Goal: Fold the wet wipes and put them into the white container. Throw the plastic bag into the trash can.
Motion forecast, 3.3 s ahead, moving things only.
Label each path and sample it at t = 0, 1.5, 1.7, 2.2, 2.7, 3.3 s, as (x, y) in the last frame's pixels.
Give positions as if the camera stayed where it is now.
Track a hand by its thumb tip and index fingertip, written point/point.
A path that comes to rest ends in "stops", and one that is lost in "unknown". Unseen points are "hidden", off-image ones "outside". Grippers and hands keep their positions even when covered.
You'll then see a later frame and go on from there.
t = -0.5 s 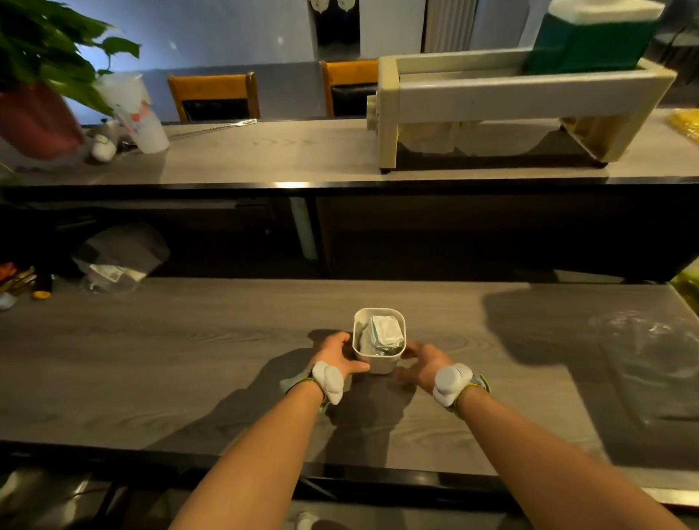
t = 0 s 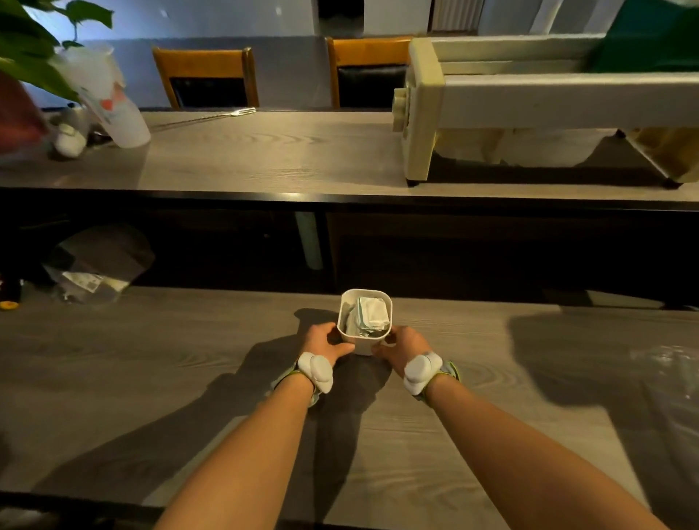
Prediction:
clear plastic bag: (675, 404) (675, 404) (675, 404) (677, 440) outside outside
left hand: (350, 346)/(345, 334) (602, 390)/(583, 385) (690, 413)/(668, 368) (666, 439)/(678, 404) outside outside
right hand: (372, 348)/(374, 342) (637, 406)/(633, 390) outside outside/(678, 399) outside outside

